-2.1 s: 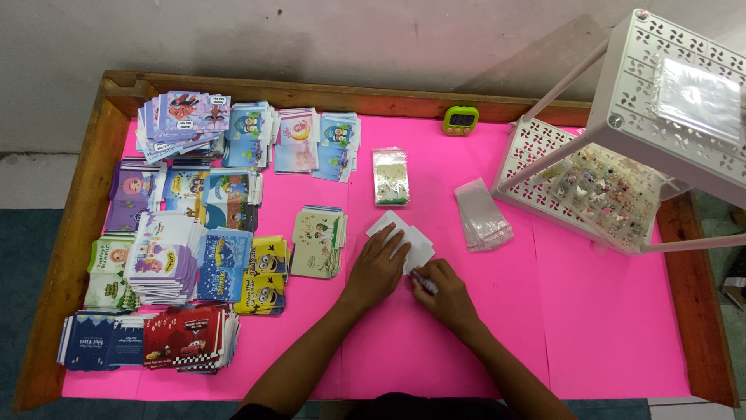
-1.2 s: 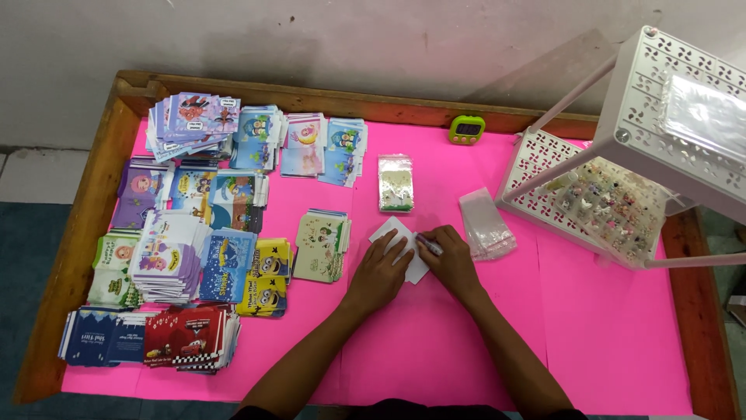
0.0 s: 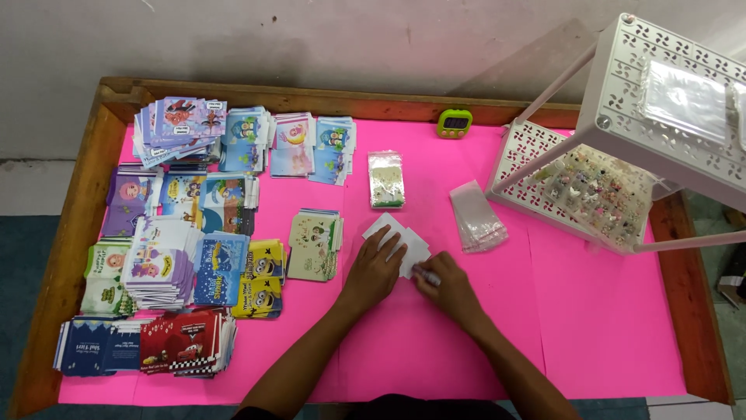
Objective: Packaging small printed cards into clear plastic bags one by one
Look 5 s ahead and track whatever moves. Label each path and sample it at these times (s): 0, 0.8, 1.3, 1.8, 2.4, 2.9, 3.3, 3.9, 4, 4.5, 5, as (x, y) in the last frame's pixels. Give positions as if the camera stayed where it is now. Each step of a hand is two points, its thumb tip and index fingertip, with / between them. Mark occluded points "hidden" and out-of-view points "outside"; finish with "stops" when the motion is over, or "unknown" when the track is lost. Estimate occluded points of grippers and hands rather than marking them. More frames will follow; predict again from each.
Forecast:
small purple glue stick: (427, 275) (416, 237) (423, 282) (423, 283) (420, 240) (421, 242) (424, 282) (451, 203) stops
left hand: (398, 259)/(404, 247) (398, 261)/(403, 247) (399, 260)/(404, 247) (398, 260)/(403, 248) (399, 260)/(403, 247) (399, 259)/(404, 238) (397, 259)/(405, 241) (410, 295)/(408, 250) (408, 294)/(408, 251) (401, 266)/(406, 250) (399, 268)/(407, 253)
right hand: (415, 275)/(419, 267) (407, 237)/(413, 229) (414, 281)/(417, 274) (410, 281)/(415, 276) (409, 239)/(416, 232) (410, 241)/(417, 234) (413, 283)/(419, 276) (438, 208)/(452, 198) (439, 208)/(454, 199) (444, 240)/(450, 237) (420, 263)/(423, 259)

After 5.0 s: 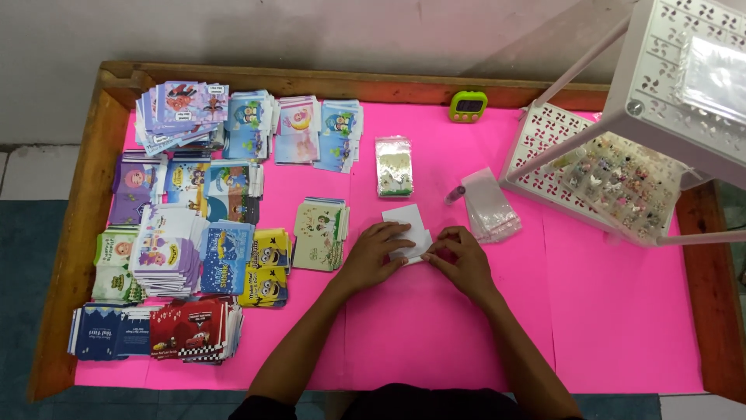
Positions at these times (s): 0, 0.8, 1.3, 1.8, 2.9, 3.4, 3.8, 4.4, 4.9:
left hand: (405, 259)/(413, 244) (407, 263)/(413, 257) (408, 263)/(414, 256) (407, 263)/(414, 257) (393, 266)/(413, 260) stops
right hand: (427, 254)/(430, 250) (428, 251)/(433, 247) (428, 251)/(435, 238) (428, 254)/(434, 240) (440, 246)/(439, 237) (401, 270)/(410, 284) (413, 269)/(420, 280) (437, 264)/(444, 275) (403, 272)/(410, 281)

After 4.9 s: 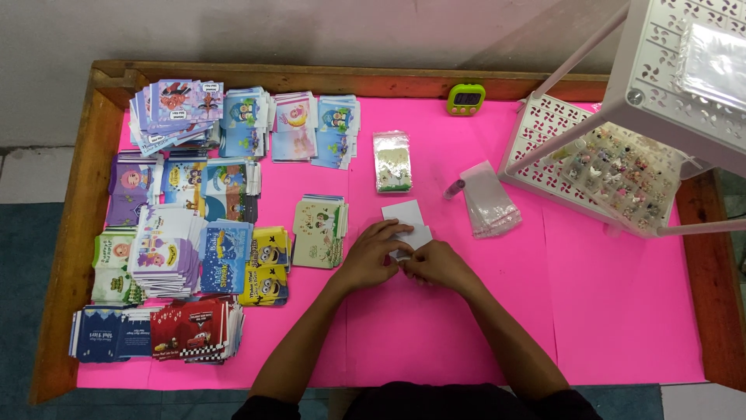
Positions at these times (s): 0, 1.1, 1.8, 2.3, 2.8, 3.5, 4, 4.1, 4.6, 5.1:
pale green printed card envelope with white back: (407, 230) (407, 229) (408, 230) (407, 248) stops
left hand: (395, 264)/(412, 252) (394, 264)/(411, 249) (400, 263)/(414, 244) (410, 251)/(408, 248) (420, 239)/(421, 225) (413, 240)/(422, 235) (410, 242)/(422, 235) (410, 241)/(421, 235) (405, 246)/(416, 236) (407, 248)/(416, 236)
right hand: (404, 268)/(411, 277) (404, 263)/(413, 275) (441, 254)/(448, 266) (432, 240)/(439, 223) (432, 241)/(435, 226) (439, 242)/(434, 234) (441, 249)/(428, 232) (441, 250)/(427, 233) (444, 249)/(433, 236) (443, 247)/(423, 233)

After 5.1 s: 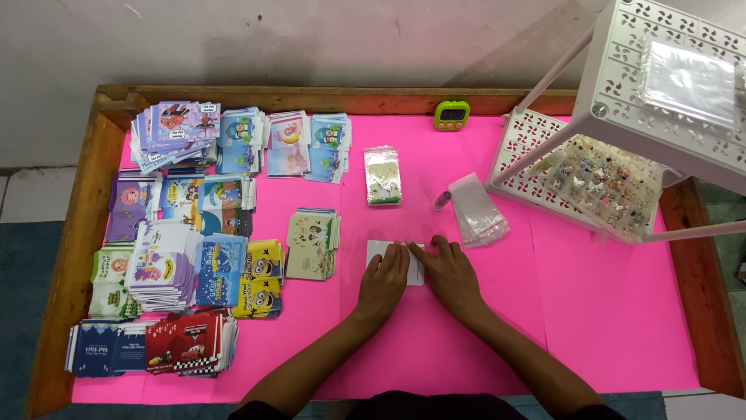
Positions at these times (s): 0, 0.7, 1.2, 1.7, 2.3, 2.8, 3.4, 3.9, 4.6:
pale green printed card envelope with white back: (396, 262) (397, 263) (395, 263) (396, 263) (396, 263) (396, 263) (400, 263) (410, 276) (414, 279)
left hand: (397, 260)/(405, 248) (394, 262)/(404, 251) (396, 259)/(402, 251) (394, 261)/(405, 249) (398, 261)/(405, 250) (396, 264)/(408, 248) (406, 262)/(407, 247) (411, 256)/(408, 245) (415, 251)/(413, 248)
right hand: (433, 258)/(413, 246) (431, 245)/(422, 236) (402, 246)/(413, 256) (427, 247)/(436, 256) (414, 244)/(422, 254) (417, 243)/(426, 253) (429, 237)/(434, 239) (419, 258)/(422, 244) (425, 245)/(424, 244)

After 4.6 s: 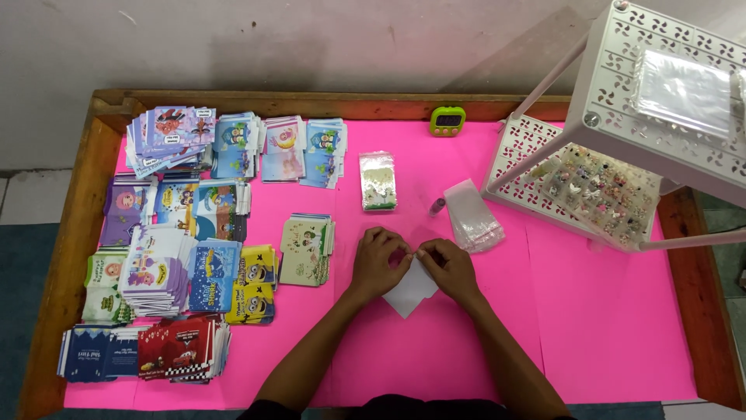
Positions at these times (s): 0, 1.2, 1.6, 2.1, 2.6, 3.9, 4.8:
pale green printed card envelope with white back: (408, 283) (416, 281) (412, 285) (410, 280) (402, 271) (418, 241) (419, 242)
left hand: (409, 256)/(407, 253) (406, 266)/(405, 265) (412, 264)/(410, 261) (412, 251)/(408, 244) (392, 235)/(391, 243) (396, 254)/(394, 212) (403, 248)/(391, 215)
right hand: (419, 250)/(419, 249) (428, 244)/(426, 248) (425, 250)/(422, 253) (421, 252)/(417, 252) (428, 250)/(424, 247) (423, 252)/(432, 235) (431, 242)/(449, 230)

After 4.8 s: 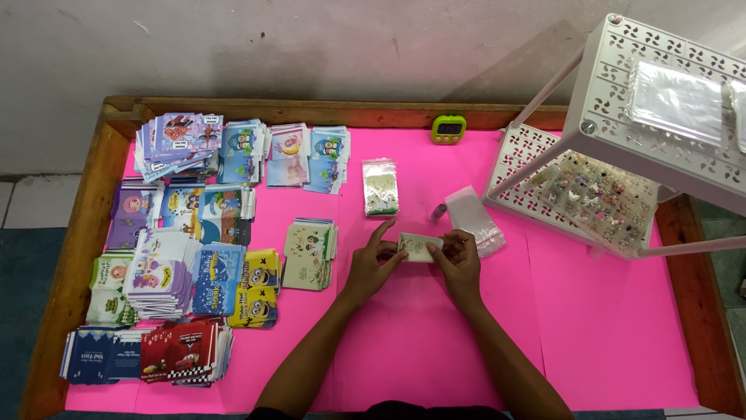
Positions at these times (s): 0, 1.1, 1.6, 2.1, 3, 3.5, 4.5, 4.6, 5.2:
left hand: (404, 253)/(393, 220) (403, 252)/(408, 242) (403, 252)/(408, 241) (401, 246)/(404, 232) (408, 248)/(403, 226) (407, 251)/(386, 215) (403, 246)/(382, 213) (403, 246)/(382, 213) (402, 245)/(393, 223)
right hand: (431, 248)/(449, 236) (432, 247)/(449, 235) (434, 243)/(450, 231) (428, 252)/(452, 224) (414, 256)/(434, 233) (413, 255)/(434, 233) (420, 249)/(421, 235) (421, 248)/(420, 234) (428, 245)/(417, 236)

